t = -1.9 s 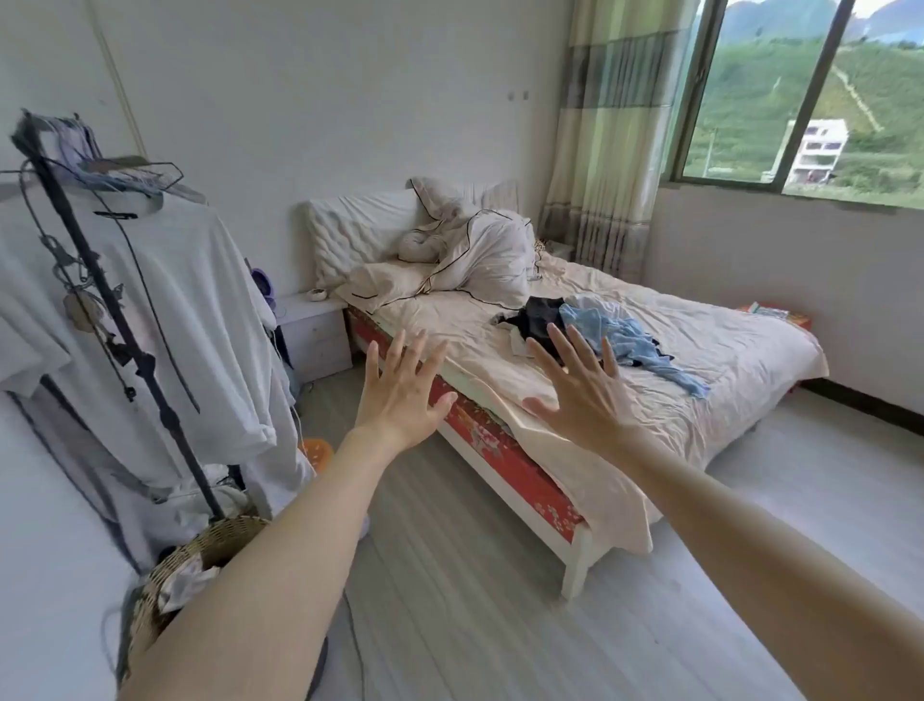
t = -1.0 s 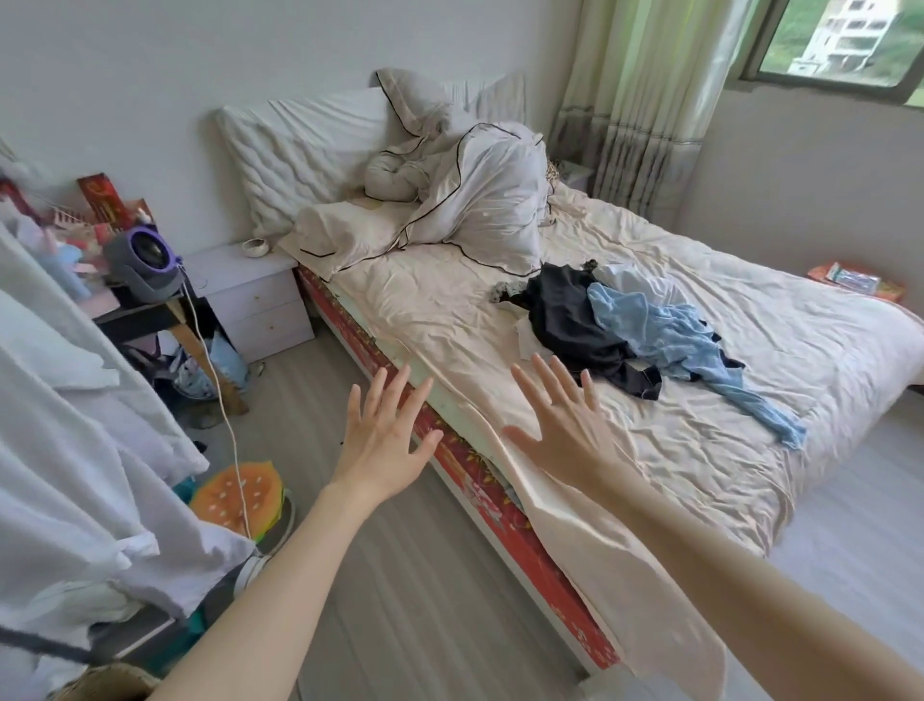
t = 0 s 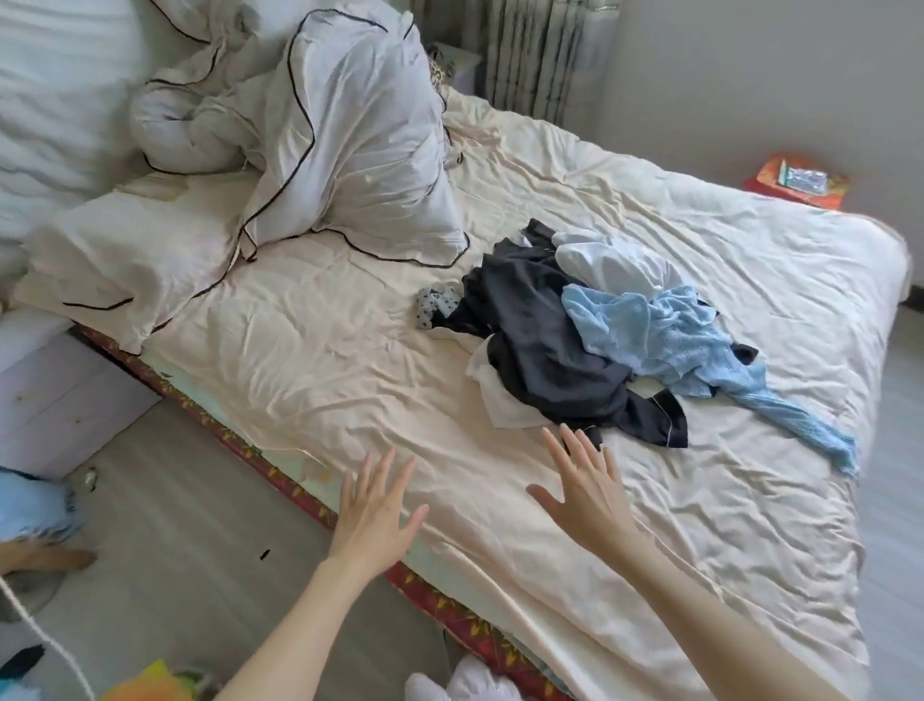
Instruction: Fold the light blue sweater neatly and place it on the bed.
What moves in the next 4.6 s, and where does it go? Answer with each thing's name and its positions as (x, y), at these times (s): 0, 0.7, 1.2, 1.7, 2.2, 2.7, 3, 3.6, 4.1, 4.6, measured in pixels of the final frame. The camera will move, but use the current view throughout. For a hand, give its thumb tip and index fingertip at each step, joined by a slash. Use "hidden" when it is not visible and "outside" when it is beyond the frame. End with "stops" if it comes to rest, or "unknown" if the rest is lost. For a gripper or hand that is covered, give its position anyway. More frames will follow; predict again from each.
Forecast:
light blue knit sweater: (667, 337) (666, 338) (644, 338) (529, 376) (345, 312) (320, 274) (306, 358) (373, 297) (334, 312) (335, 345)
left hand: (424, 496)/(411, 443) (540, 363)/(546, 337) (559, 320)/(554, 331) (464, 308)/(471, 298) (270, 179)/(273, 171) (218, 221)/(217, 221) (232, 245)/(240, 241) (316, 224)/(313, 190) (288, 145)/(288, 139) (176, 162)/(177, 159)
right hand: (526, 478)/(545, 423) (588, 327)/(597, 311) (570, 347)/(567, 345) (517, 315)/(525, 290) (323, 185)/(340, 200) (218, 84)/(243, 108) (282, 151)/(284, 163) (294, 124)/(270, 122) (372, 190)/(374, 177) (387, 290)/(394, 297)

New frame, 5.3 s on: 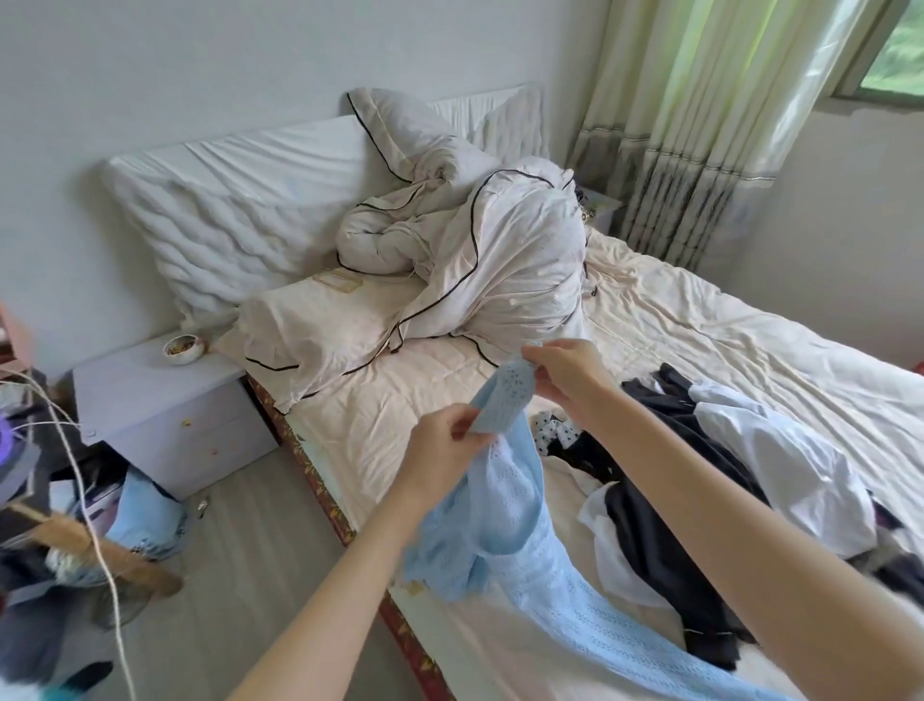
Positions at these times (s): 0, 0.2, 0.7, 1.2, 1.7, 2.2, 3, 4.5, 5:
light blue knit sweater: (498, 513) (485, 513) (484, 490) (507, 406) (494, 381) (431, 345) (445, 373) outside (434, 490)
left hand: (491, 433)/(494, 423) (471, 381)/(479, 378) (491, 386)/(477, 393) (464, 325)/(458, 340) (360, 233)/(363, 243) (279, 102)/(285, 123) (267, 180)/(267, 183) (189, 490)/(174, 475) (346, 320)/(335, 324)
right hand: (520, 353)/(519, 358) (506, 388)/(497, 355) (493, 308)/(486, 312) (588, 205)/(589, 238) (618, 152)/(620, 186) (594, 193)/(563, 187) (582, 212)/(585, 227) (689, 476)/(714, 499) (537, 314)/(554, 325)

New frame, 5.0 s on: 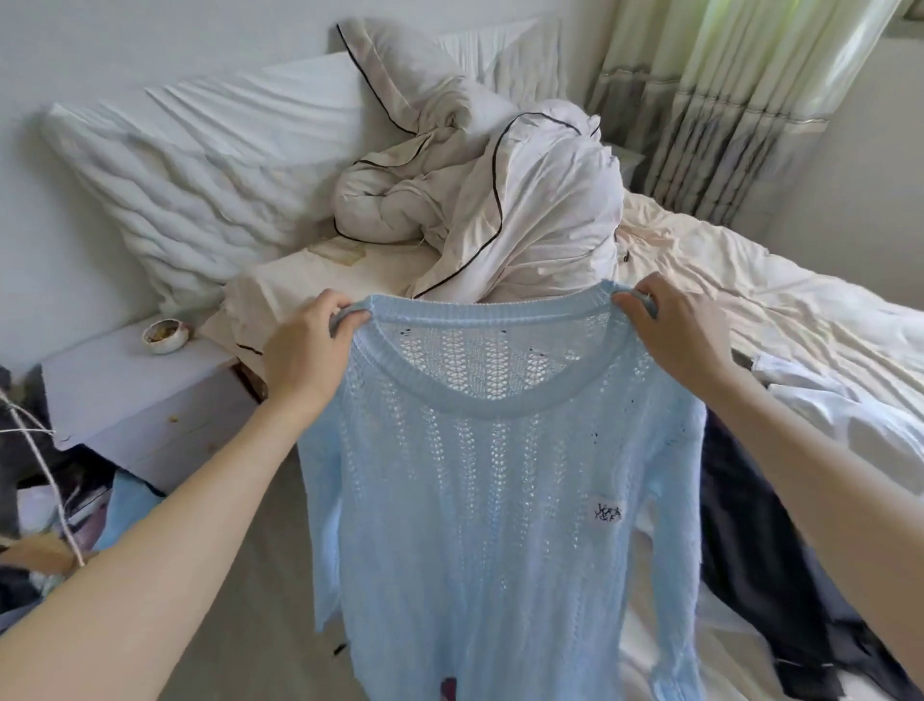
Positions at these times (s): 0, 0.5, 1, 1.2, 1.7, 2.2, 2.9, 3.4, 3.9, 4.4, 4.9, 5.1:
light blue knit sweater: (491, 528) (483, 463) (477, 461) (478, 462) (476, 457) (463, 459) (462, 465) (464, 480) (474, 479) (468, 488) (476, 469) (481, 461)
left hand: (362, 304)/(347, 309) (419, 326)/(413, 329) (432, 345)/(425, 344) (429, 344)/(421, 337) (359, 401)/(359, 409) (348, 411)/(346, 416) (372, 522)/(372, 526) (347, 575)/(339, 592) (345, 597)/(338, 586) (496, 528)/(492, 491) (490, 530)/(491, 497) (497, 502)/(494, 496)
right hand: (621, 288)/(640, 302) (542, 332)/(548, 337) (533, 342)/(538, 346) (526, 349)/(536, 339) (458, 438)/(464, 415) (428, 450)/(438, 427) (527, 557)/(537, 535) (585, 571)/(590, 598) (624, 597)/(633, 609) (628, 536)/(642, 530) (671, 466)/(671, 481) (663, 423)/(659, 425)

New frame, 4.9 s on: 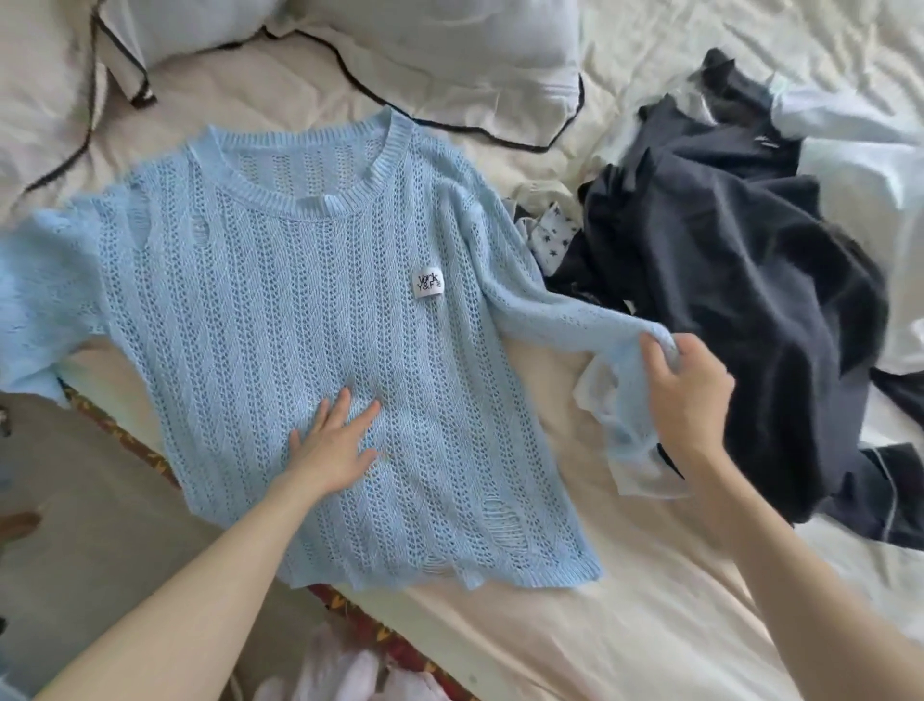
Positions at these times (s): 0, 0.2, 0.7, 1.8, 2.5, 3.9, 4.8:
light blue knit sweater: (339, 361) (336, 363) (334, 366) (319, 342) (331, 318) (312, 344) (310, 358)
left hand: (377, 447)/(373, 394) (377, 416)/(375, 396) (356, 363)/(354, 363) (368, 212)/(364, 198) (428, 216)/(420, 190) (229, 374)/(236, 373) (185, 464)/(186, 460)
right hand: (653, 333)/(649, 357) (660, 273)/(650, 275) (446, 391)/(448, 362) (440, 309)/(437, 310) (477, 290)/(483, 294) (365, 348)/(358, 353) (307, 446)/(319, 443)

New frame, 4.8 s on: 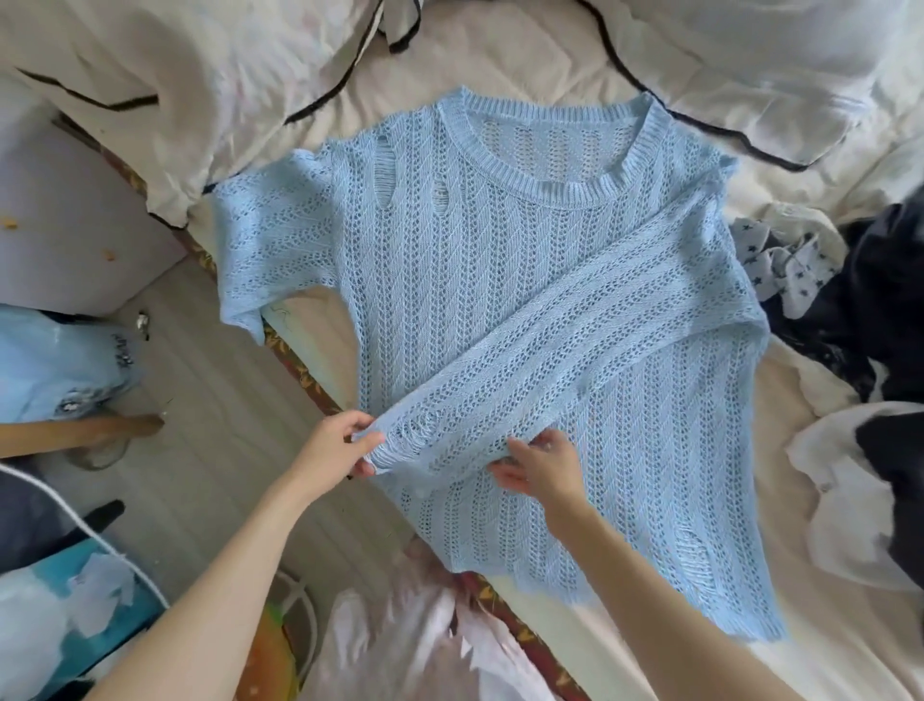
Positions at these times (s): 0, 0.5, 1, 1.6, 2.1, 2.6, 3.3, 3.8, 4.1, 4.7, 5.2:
light blue knit sweater: (549, 361) (547, 353) (505, 335) (475, 326) (448, 309) (545, 348) (568, 359) (565, 355) (553, 351) (555, 341) (561, 344)
left hand: (381, 432)/(382, 428) (282, 350)/(291, 342) (236, 201)/(237, 176) (182, 248)/(180, 250) (235, 149)/(236, 149) (381, 312)/(372, 269) (418, 307)/(407, 294) (552, 373)/(576, 326) (526, 349)/(525, 305) (543, 371)/(558, 344) (560, 417)/(578, 377)
right hand: (507, 443)/(520, 443) (449, 361)/(464, 332) (380, 305)/(389, 251) (379, 304)/(388, 247) (394, 329)/(415, 268) (517, 403)/(545, 352) (548, 427)/(560, 378) (678, 418)/(665, 409) (620, 304)/(641, 290) (696, 400)/(695, 403) (720, 457)/(730, 460)

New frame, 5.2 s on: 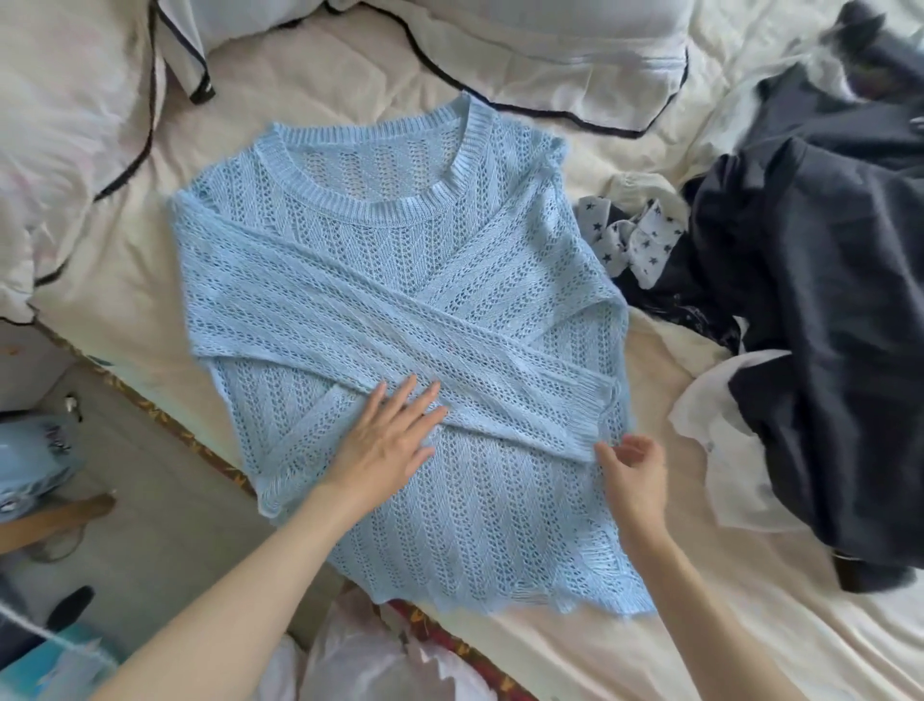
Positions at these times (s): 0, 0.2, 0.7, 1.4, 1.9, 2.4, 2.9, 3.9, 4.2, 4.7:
light blue knit sweater: (426, 361) (422, 366) (405, 362) (360, 332) (417, 357) (418, 376) (414, 378) (384, 351) (392, 290) (393, 283)
left hand: (434, 436)/(447, 391) (370, 401)/(381, 368) (187, 328)/(194, 322) (194, 332)/(192, 333) (269, 450)/(270, 456) (254, 501)/(255, 527) (279, 550)/(282, 550) (118, 446)/(117, 433) (156, 324)/(155, 318) (178, 326)/(180, 330)
right hand: (600, 442)/(614, 440) (560, 386)/(580, 372) (224, 222)/(250, 207) (176, 183)/(200, 191) (453, 401)/(454, 359) (576, 452)/(560, 415) (606, 493)/(628, 461) (688, 393)/(689, 397) (635, 272)/(639, 282) (629, 259)/(652, 251)

